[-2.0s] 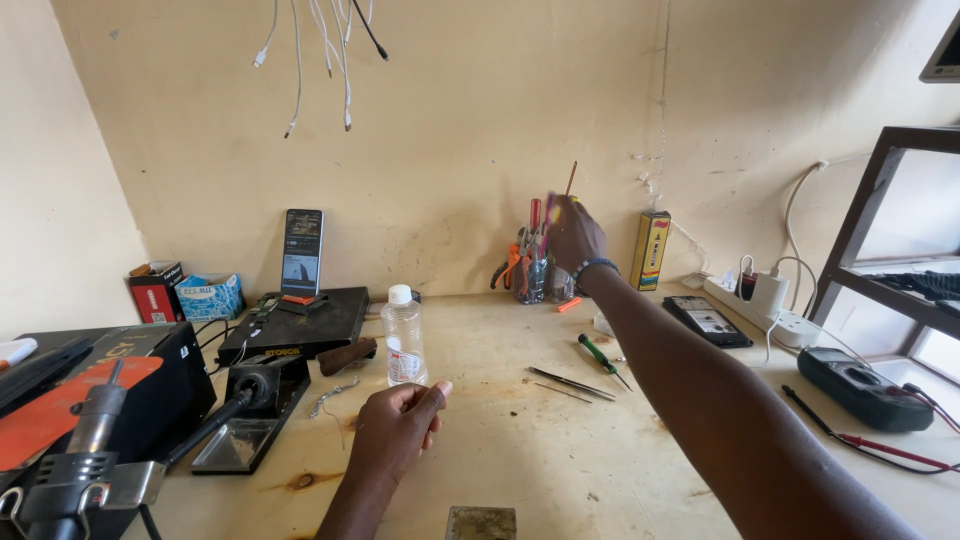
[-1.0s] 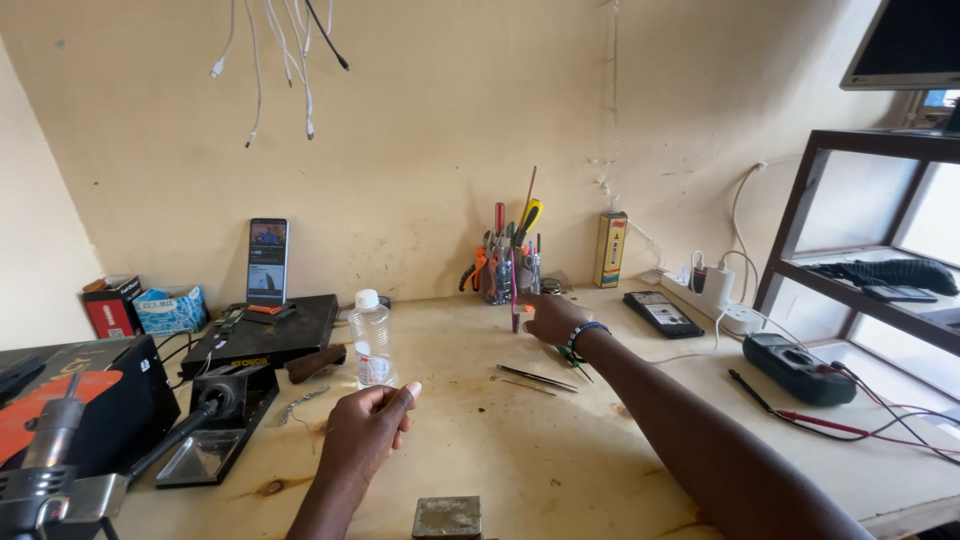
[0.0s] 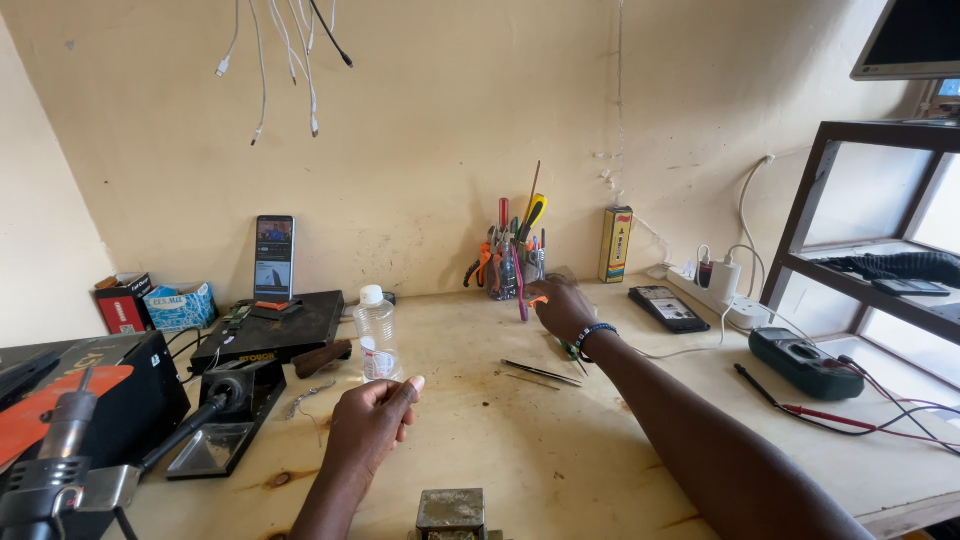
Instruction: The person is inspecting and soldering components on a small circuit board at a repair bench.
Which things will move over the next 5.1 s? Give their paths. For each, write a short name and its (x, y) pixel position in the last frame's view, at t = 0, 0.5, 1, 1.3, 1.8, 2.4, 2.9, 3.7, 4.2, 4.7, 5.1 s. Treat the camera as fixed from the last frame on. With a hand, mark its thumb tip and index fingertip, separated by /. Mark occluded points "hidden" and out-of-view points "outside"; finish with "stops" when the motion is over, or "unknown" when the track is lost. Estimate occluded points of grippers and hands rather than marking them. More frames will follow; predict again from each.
hot air gun handpiece: (48, 477) (48, 477) (48, 477) (48, 477) (48, 477) (62, 462) (44, 438) (279, 470) (295, 485) (318, 482) (317, 482)
left hand: (418, 379)/(419, 408) (415, 391)/(417, 415) (401, 404)/(409, 433) (391, 414)/(405, 429) (349, 421)/(355, 413) (75, 490)/outside (114, 468)/(4, 502) (343, 466)/(329, 497) (359, 479)/(345, 508) (376, 489)/(363, 505) (375, 487)/(362, 510)
right hand: (541, 303)/(525, 290) (534, 327)/(524, 320) (546, 344)/(536, 339) (520, 381)/(509, 376) (492, 435)/(484, 422) (494, 438)/(485, 429) (495, 442)/(486, 433) (498, 437)/(490, 432) (501, 432)/(492, 423) (579, 361)/(574, 371) (581, 374)/(571, 370)

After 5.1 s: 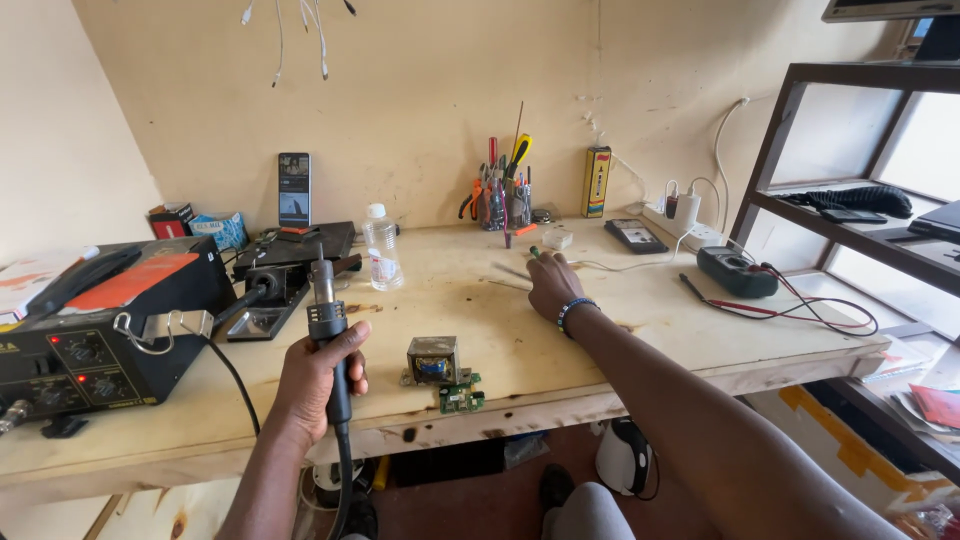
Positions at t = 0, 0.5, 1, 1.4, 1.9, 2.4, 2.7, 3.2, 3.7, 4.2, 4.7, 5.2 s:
hot air gun handpiece: (327, 324) (369, 356) (377, 391) (388, 380) (431, 458) (458, 469) (452, 463) (459, 461) (455, 448) stops
metal tweezers: (511, 272) (527, 256) (502, 307) (498, 312) (503, 316) (511, 348) (510, 354) (511, 353) (509, 353) stops
left hand: (368, 328)/(359, 345) (402, 350)/(410, 377) (402, 388)/(392, 397) (408, 378)/(391, 395) (450, 455)/(425, 452) (492, 473)/(471, 475) (490, 468)/(468, 460) (495, 467)/(478, 462) (486, 451)/(474, 450) (484, 450)/(463, 436) (482, 454)/(472, 454) (482, 456)/(467, 444)
right hand: (546, 285)/(539, 283) (526, 283)/(521, 278) (467, 326)/(476, 320) (466, 329)/(473, 326) (472, 331)/(475, 328) (477, 364)/(485, 351) (475, 363)/(481, 356) (481, 371)/(483, 367) stops

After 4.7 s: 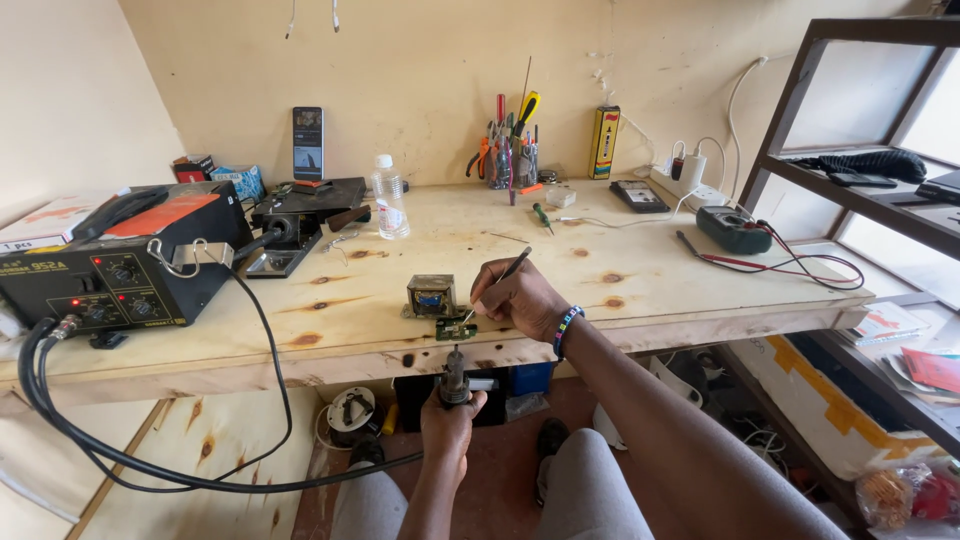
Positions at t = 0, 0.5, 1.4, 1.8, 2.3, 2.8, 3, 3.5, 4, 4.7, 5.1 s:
hot air gun handpiece: (453, 388) (453, 389) (343, 266) (356, 263) (365, 260) (370, 250) (360, 249) (346, 247) stops
metal tweezers: (499, 282) (498, 282) (490, 291) (489, 279) (454, 248) (448, 245) (447, 248) (460, 247) (456, 244) (462, 248) (468, 252)
left hand: (481, 393)/(471, 392) (480, 393)/(467, 384) (389, 269)/(384, 284) (392, 266)/(384, 285) (396, 269)/(393, 287) (404, 261)/(397, 280) (399, 259)/(393, 277) (382, 244)/(376, 267) (382, 247)/(375, 273) (382, 246)/(376, 270) (381, 254)/(375, 276)
right hand: (482, 309)/(480, 302) (477, 312)/(480, 307) (479, 269)/(471, 270) (481, 266)/(469, 270) (451, 239)/(451, 244) (451, 239)/(450, 242) (447, 238)/(448, 242) (456, 242)/(452, 246) stops

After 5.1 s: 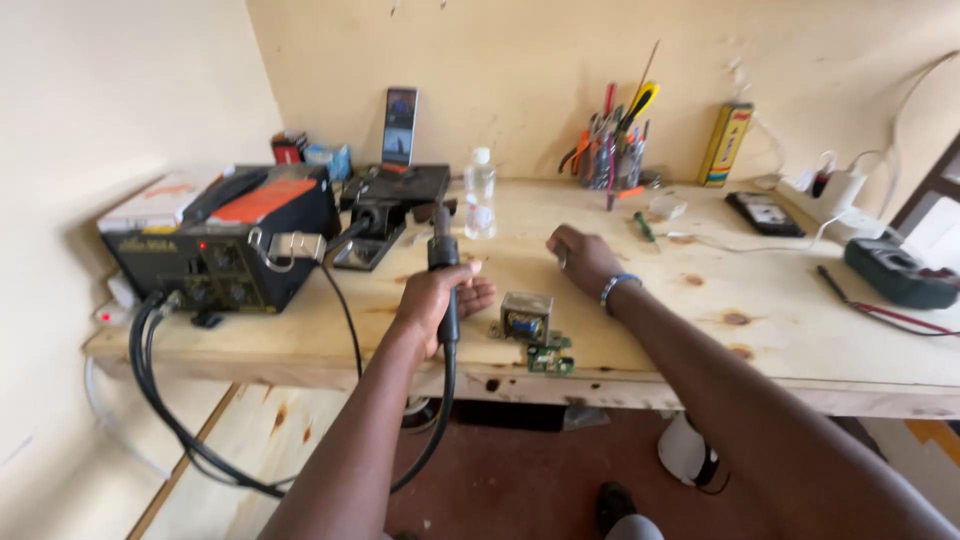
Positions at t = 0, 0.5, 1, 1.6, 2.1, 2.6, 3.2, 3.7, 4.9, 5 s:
hot air gun handpiece: (444, 255) (452, 274) (450, 295) (493, 281) (413, 278) (381, 290) (369, 288) (366, 285) (386, 284) (387, 285)
metal tweezers: (562, 260) (613, 292) (601, 322) (594, 338) (527, 338) (496, 335) (502, 331) (511, 328) stops
small green circuit board: (550, 355) (550, 355) (550, 355) (551, 352) (491, 352) (462, 347) (462, 357) stops
small metal transformer: (526, 316) (526, 316) (526, 316) (529, 314) (466, 315) (436, 312) (438, 320) (439, 316) (458, 321) (458, 322)
left hand: (482, 262)/(471, 284) (497, 290)/(485, 296) (495, 319)/(476, 318) (522, 334)/(510, 315) (457, 323)/(434, 307) (430, 322)/(411, 312) (428, 318)/(401, 310) (429, 314)/(396, 304) (446, 317)/(413, 305) (447, 321)/(414, 308)
right hand: (558, 247)/(552, 248) (578, 282)/(572, 286) (559, 336)/(557, 306) (555, 371)/(569, 325) (496, 370)/(507, 326) (462, 367)/(477, 326) (471, 374)/(487, 319) (473, 378)/(495, 319) (479, 368)/(502, 321) (478, 365)/(503, 320)

